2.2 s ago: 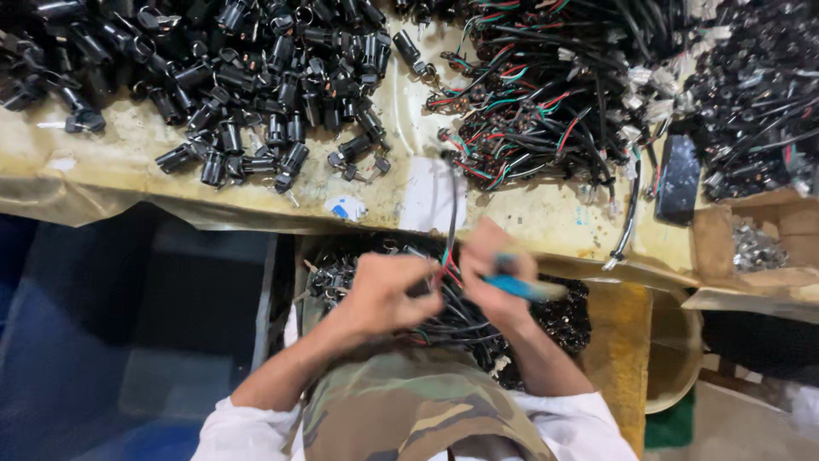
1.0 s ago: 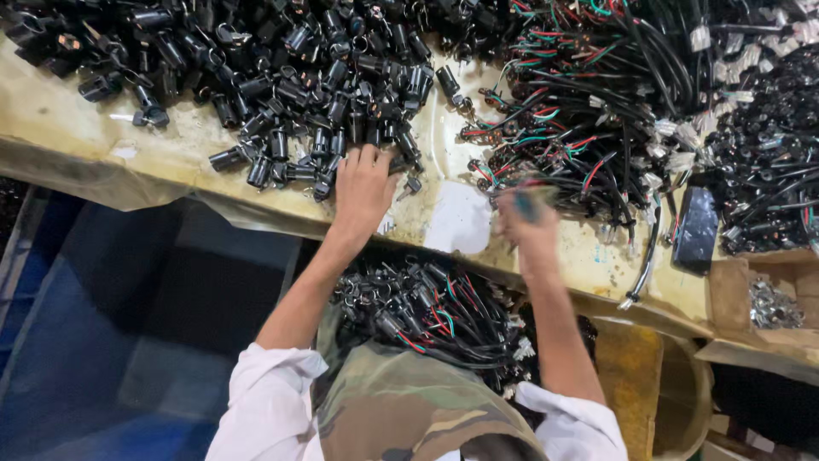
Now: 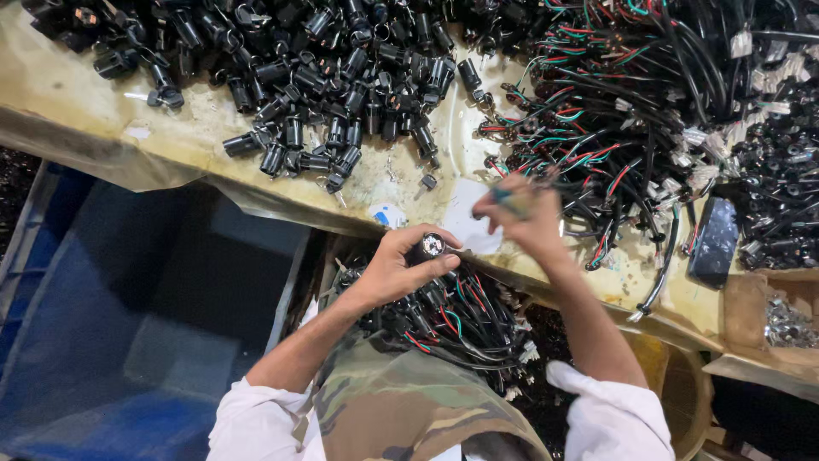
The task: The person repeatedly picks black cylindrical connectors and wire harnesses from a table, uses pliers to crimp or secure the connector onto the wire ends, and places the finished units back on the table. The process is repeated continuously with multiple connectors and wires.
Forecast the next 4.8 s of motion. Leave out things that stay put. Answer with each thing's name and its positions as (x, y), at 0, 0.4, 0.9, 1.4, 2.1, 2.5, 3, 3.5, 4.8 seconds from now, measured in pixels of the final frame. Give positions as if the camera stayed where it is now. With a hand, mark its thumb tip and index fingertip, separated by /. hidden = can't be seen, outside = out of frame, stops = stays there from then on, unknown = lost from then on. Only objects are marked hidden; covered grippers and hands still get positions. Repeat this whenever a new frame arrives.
blue-handled pliers: (509, 201) (479, 279) (576, 305) (520, 209) (473, 228) (618, 300) (504, 299) (584, 287) (685, 230)
black cylindrical connector: (429, 247) (446, 286) (477, 334) (434, 365) hidden hidden hidden hidden hidden
black wire harness: (557, 177) (470, 198) (474, 241) (480, 378) hidden hidden hidden hidden hidden
black cylindrical connector: (424, 140) (424, 140) (424, 140) (424, 140) (444, 192) (454, 254) (459, 305) (473, 314) hidden
black wire harness: hidden hidden hidden hidden (543, 204) (561, 168) (461, 223) (482, 230) hidden
left hand: (454, 261)/(455, 244) (459, 306)/(458, 289) (481, 349)/(476, 327) (413, 383)/(448, 365) (444, 209)/(437, 183) (470, 274)/(465, 251) (466, 324)/(472, 308) (482, 326)/(470, 309) (451, 290)/(477, 272)
right hand: (487, 214)/(488, 204) (463, 292)/(461, 271) (633, 328)/(555, 324) (491, 225)/(490, 220) (459, 229)/(475, 220) (540, 275)/(570, 263) (480, 321)/(481, 301) (652, 324)/(562, 305) (616, 227)/(627, 230)

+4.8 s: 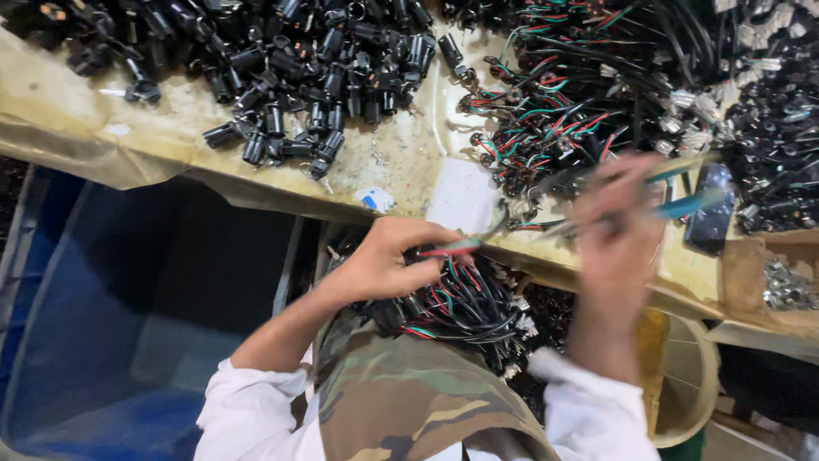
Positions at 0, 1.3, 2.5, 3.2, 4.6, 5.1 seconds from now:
blue-handled pliers: (672, 195) (484, 206) (582, 175) (448, 198) (577, 294) (597, 240)
black cylindrical connector: (329, 147) (411, 228) (399, 313) hidden hidden hidden
black wire harness: (550, 227) (547, 223) (479, 309) hidden hidden hidden
black cylindrical connector: hidden hidden hidden (284, 116) (456, 306) (382, 340)
black wire harness: hidden hidden hidden (541, 220) (479, 229) (473, 328)
left hand: (437, 272)/(461, 252) (444, 245)/(428, 215) (431, 334)/(450, 317) (327, 126)/(309, 109) (468, 316)/(463, 297) (425, 356)/(428, 350)
right hand: (602, 198)/(613, 200) (463, 218)/(473, 206) (544, 173)/(533, 186) (453, 204)/(458, 186) (596, 298)/(539, 299) (570, 242)/(557, 240)

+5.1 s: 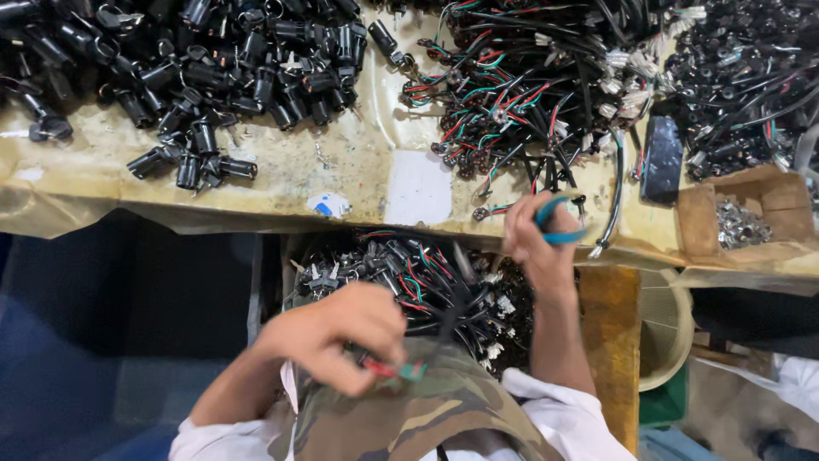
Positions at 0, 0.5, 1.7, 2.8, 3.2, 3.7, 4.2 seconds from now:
blue-handled pliers: (555, 220) (639, 187) (518, 261) (514, 226) (568, 192) (547, 139) (442, 139)
black cylindrical connector: (238, 168) (234, 171) (403, 258) (435, 308) (374, 361) hidden hidden
black wire harness: hidden (570, 207) (496, 145) (429, 214) (428, 360) hidden hidden
black cylindrical connector: (383, 38) (383, 38) (383, 38) (383, 38) (383, 38) (376, 52) (362, 103)
left hand: (401, 363)/(403, 357) (227, 193)/(231, 156) (415, 274)/(423, 256) (451, 318)/(429, 306) (395, 370)/(395, 352) (397, 74)/(407, 35) (373, 120)/(368, 91)
right hand: (530, 226)/(518, 225) (637, 177)/(620, 172) (442, 260)/(456, 243) (537, 219)/(503, 261) (529, 178)/(533, 183) (531, 144)/(533, 132) (453, 145)/(452, 130)

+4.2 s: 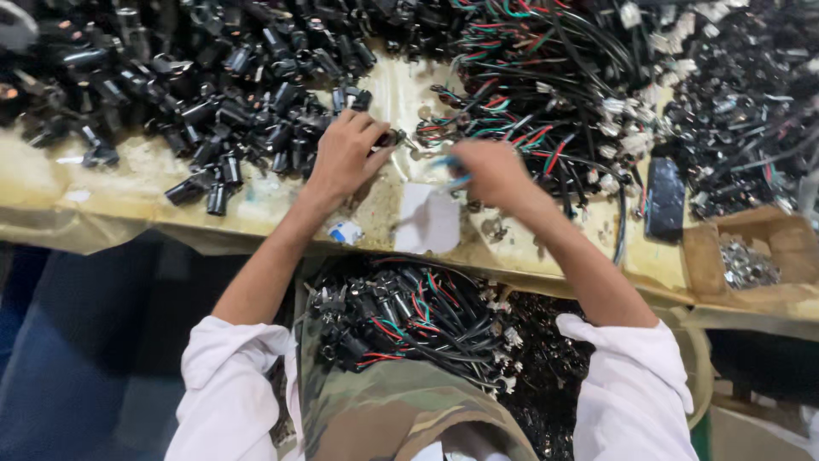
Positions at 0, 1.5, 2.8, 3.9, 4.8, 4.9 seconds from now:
blue-handled pliers: (452, 170) (460, 302) (561, 317) (497, 206) (512, 137) (593, 112)
black cylindrical connector: (379, 137) (406, 300) (429, 308) hidden hidden hidden
black wire harness: hidden (448, 213) (463, 242) (469, 370) hidden hidden
bunch of wire harnesses: hidden (510, 173) (510, 173) (481, 181) (501, 161) (502, 161)
left hand: (388, 152)/(385, 126) (436, 331)/(437, 309) (440, 332)/(435, 312) (425, 374)/(453, 373) (396, 341)/(419, 315) (378, 284)/(391, 263)
right hand: (462, 176)/(461, 162) (445, 318)/(444, 296) (554, 309)/(526, 309) (499, 199)/(512, 180) (510, 128)/(512, 118) (532, 115)/(544, 114)

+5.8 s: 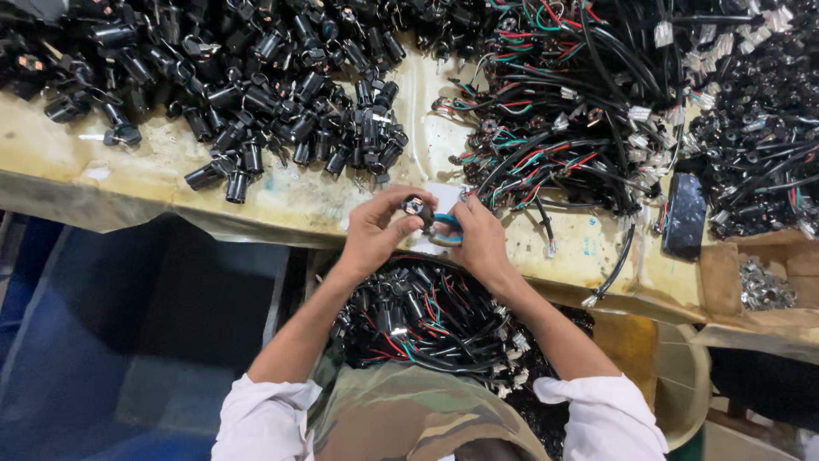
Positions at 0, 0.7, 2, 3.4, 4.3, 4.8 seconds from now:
blue-handled pliers: (445, 229) (471, 269) (501, 197) (592, 307) (556, 297) (568, 162)
black cylindrical connector: (415, 207) (429, 285) hidden hidden hidden hidden
black wire harness: (502, 166) (441, 213) hidden hidden hidden hidden
black cylindrical connector: hidden hidden (367, 146) (438, 281) (462, 319) hidden
black wire harness: hidden hidden (530, 188) (575, 220) (467, 234) hidden
left hand: (419, 221)/(423, 199) (454, 304)/(440, 290) (405, 179)/(394, 167) (456, 295)/(466, 269) (470, 348)/(466, 325) (406, 206)/(404, 194)
right hand: (444, 236)/(455, 218) (441, 287)/(454, 270) (482, 198)/(489, 192) (519, 285)/(520, 271) (559, 298)/(525, 297) (518, 169)/(517, 175)

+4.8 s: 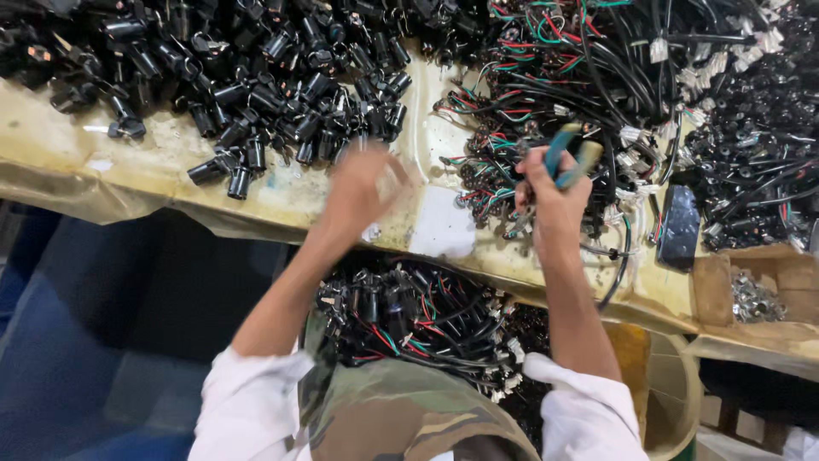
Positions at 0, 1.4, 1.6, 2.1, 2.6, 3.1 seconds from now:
blue-handled pliers: (567, 158) (527, 241) (554, 283) (491, 276) (582, 327) (564, 166)
black cylindrical connector: hidden (422, 250) (438, 264) (432, 288) (449, 296) (425, 355)
black wire harness: (537, 215) (517, 173) (525, 192) (487, 214) (504, 248) (488, 362)
left hand: (404, 199)/(402, 186) (450, 268)/(438, 240) (457, 284)/(451, 271) (452, 303)/(448, 289) (457, 312)/(457, 291) (429, 377)/(459, 366)
right hand: (517, 163)/(515, 169) (484, 251)/(501, 238) (477, 277)/(489, 264) (458, 299)/(474, 280) (583, 316)/(555, 313) (553, 170)/(574, 169)

